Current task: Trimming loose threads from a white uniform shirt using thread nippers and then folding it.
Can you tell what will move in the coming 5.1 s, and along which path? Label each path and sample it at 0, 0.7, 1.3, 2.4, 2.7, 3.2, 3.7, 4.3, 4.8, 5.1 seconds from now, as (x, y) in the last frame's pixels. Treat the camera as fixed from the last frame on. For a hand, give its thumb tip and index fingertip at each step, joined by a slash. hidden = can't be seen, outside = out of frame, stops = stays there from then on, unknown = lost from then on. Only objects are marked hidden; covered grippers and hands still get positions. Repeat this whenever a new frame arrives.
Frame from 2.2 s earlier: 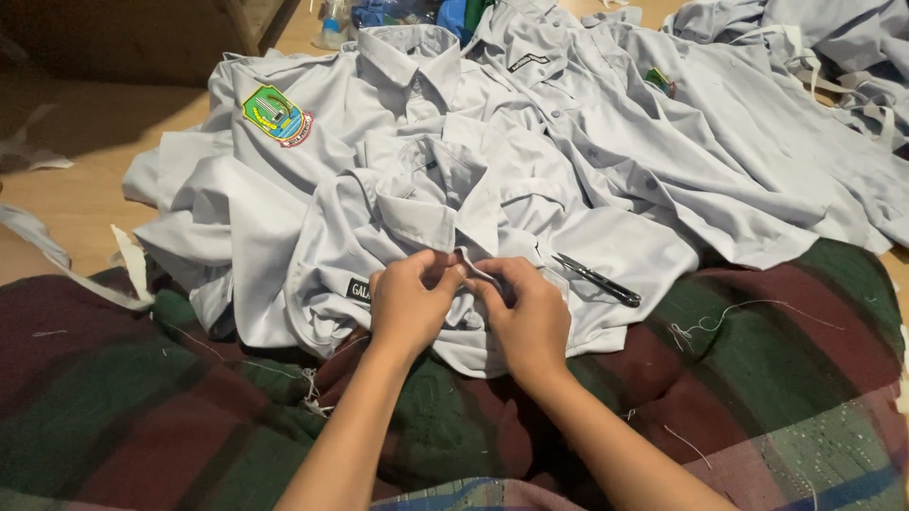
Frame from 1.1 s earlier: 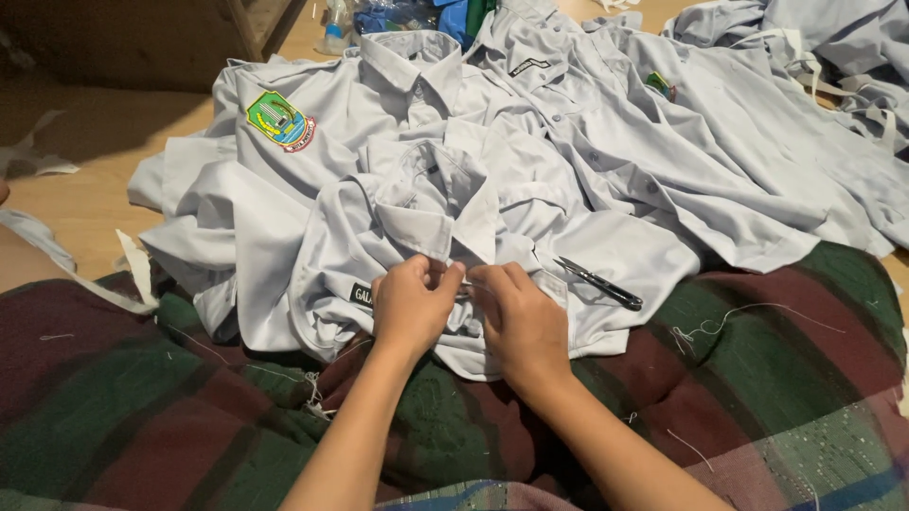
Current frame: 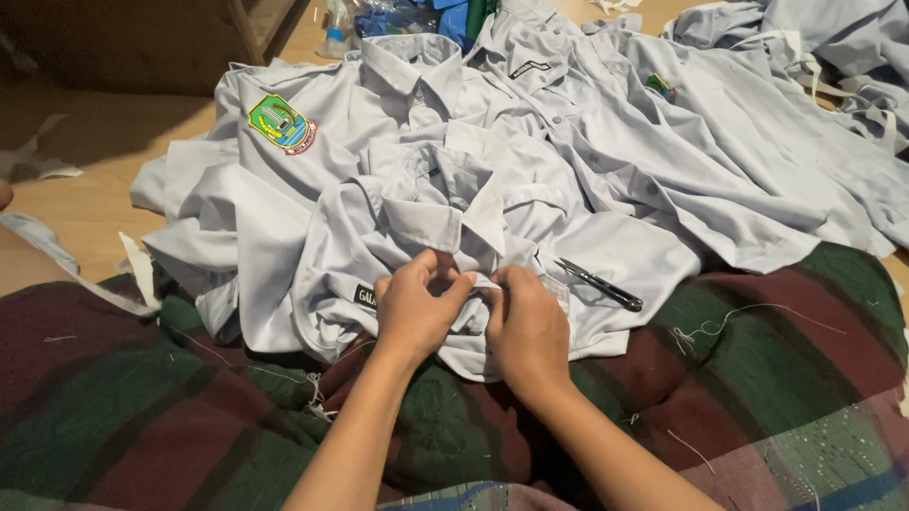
left hand: (470, 279)/(459, 280) (468, 277)/(462, 290) (468, 278)/(462, 292) (478, 275)/(456, 289) (482, 279)/(462, 298) (480, 281)/(464, 300) (468, 280)/(457, 298) (433, 216)/(434, 207) (434, 244)/(402, 205) (423, 231)/(401, 210)
right hand: (489, 291)/(495, 287) (495, 294)/(489, 281) (485, 301)/(475, 274) (499, 298)/(492, 286) (511, 305)/(496, 286) (501, 298)/(489, 288) (473, 298)/(479, 280) (485, 288)/(499, 251) (518, 330)/(511, 334) (506, 312)/(501, 301)

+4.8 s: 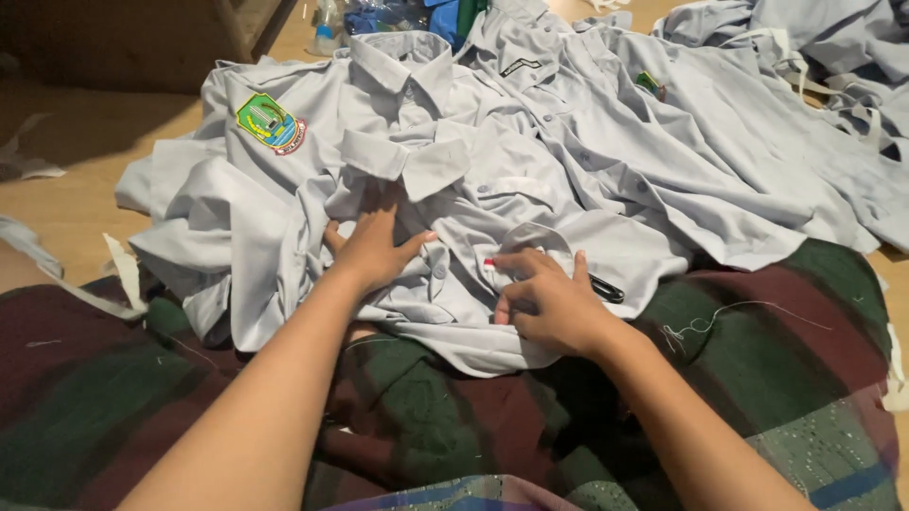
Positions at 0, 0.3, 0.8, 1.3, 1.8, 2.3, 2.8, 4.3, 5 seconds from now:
left hand: (431, 238)/(398, 198) (420, 225)/(398, 203) (432, 259)/(431, 240) (431, 282)/(415, 244) (447, 288)/(428, 270) (459, 299)/(442, 264) (453, 292)/(441, 261) (470, 289)/(455, 294) (469, 303)/(465, 300)
right hand: (516, 325)/(509, 328) (503, 306)/(499, 295) (437, 307)/(457, 311) (506, 259)/(493, 239) (595, 235)/(562, 236) (568, 237)/(574, 278) (571, 237)/(562, 270) (491, 287)/(480, 271) (502, 284)/(501, 268)

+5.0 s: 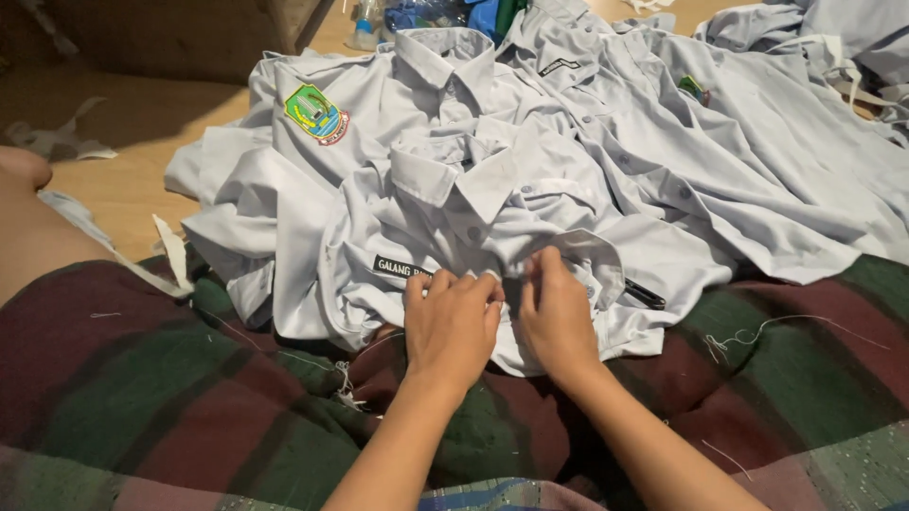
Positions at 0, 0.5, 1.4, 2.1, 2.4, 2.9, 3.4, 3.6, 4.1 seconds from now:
left hand: (497, 304)/(493, 302) (499, 307)/(499, 299) (504, 310)/(498, 305) (485, 297)/(486, 287) (496, 294)/(489, 283) (493, 286)/(488, 281) (493, 284)/(488, 282) (489, 285)/(492, 285) (508, 287)/(494, 290)
right hand: (531, 287)/(530, 271) (533, 295)/(536, 282) (534, 265)/(540, 262) (486, 302)/(507, 270) (501, 298)/(510, 258) (523, 287)/(517, 274) (520, 283)/(513, 275) (517, 290)/(511, 276) (519, 293)/(514, 277)

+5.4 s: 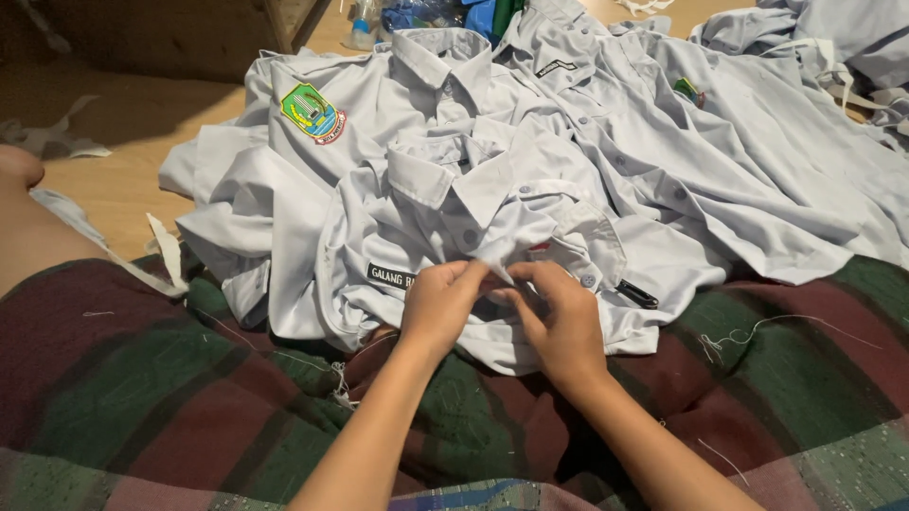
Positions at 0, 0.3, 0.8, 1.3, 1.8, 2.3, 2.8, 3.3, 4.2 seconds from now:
left hand: (490, 266)/(494, 287) (502, 269)/(490, 299) (491, 281)/(488, 281) (489, 298)/(483, 290) (481, 295)/(485, 294) (485, 300)/(490, 293) (487, 299)/(486, 298) (496, 287)/(482, 302) (500, 304)/(458, 266)
right hand: (502, 293)/(504, 278) (502, 299)/(501, 283) (506, 291)/(505, 280) (508, 289)/(505, 276) (514, 304)/(505, 290) (504, 300)/(501, 288) (507, 309)/(502, 294) (498, 305)/(503, 290) (520, 309)/(501, 281)

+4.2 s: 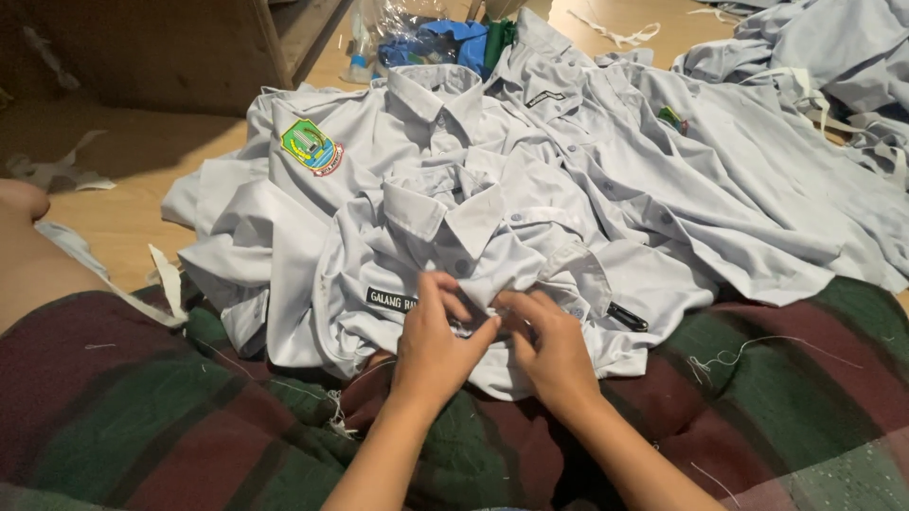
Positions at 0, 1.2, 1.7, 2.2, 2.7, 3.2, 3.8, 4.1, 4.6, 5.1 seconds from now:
left hand: (493, 328)/(452, 291) (494, 331)/(489, 318) (494, 328)/(485, 324) (486, 327)/(488, 316) (493, 325)/(490, 324) (472, 341)/(474, 335) (478, 335)/(478, 326) (481, 331)/(473, 333) (507, 328)/(479, 340) (502, 321)/(485, 332)
right hand: (513, 332)/(493, 305) (514, 321)/(505, 318) (510, 319)/(504, 309) (506, 324)/(509, 319) (508, 330)/(505, 325) (489, 346)/(500, 343) (498, 325)/(494, 315) (497, 328)/(498, 324) (509, 315)/(505, 317) (510, 309)/(505, 317)

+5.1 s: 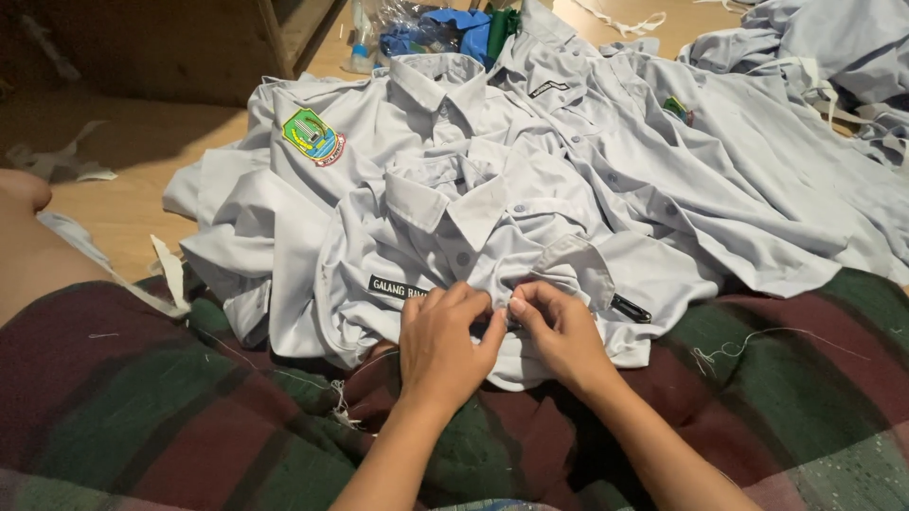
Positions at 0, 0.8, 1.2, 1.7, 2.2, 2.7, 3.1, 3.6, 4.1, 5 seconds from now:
white uniform shirt with GALANG name tag: (486, 274) (486, 257) (502, 215) (484, 246) (482, 224) (485, 258) (476, 252) (478, 257) (482, 280) (471, 288)
left hand: (503, 313)/(487, 324) (452, 232)/(464, 241) (460, 189)/(464, 191) (486, 296)/(477, 275) (425, 255)/(449, 256) (421, 280)/(411, 276) (426, 247)/(446, 186) (440, 207)/(434, 182) (460, 248)/(436, 188) (477, 286)/(472, 292)
right hand: (512, 302)/(506, 309) (485, 338)/(491, 305) (568, 239)/(546, 225) (496, 297)/(510, 317) (530, 238)/(551, 273) (589, 287)/(602, 283) (522, 324)/(515, 352) (539, 290)/(576, 327) (558, 376)/(568, 384) (530, 241)/(523, 222)

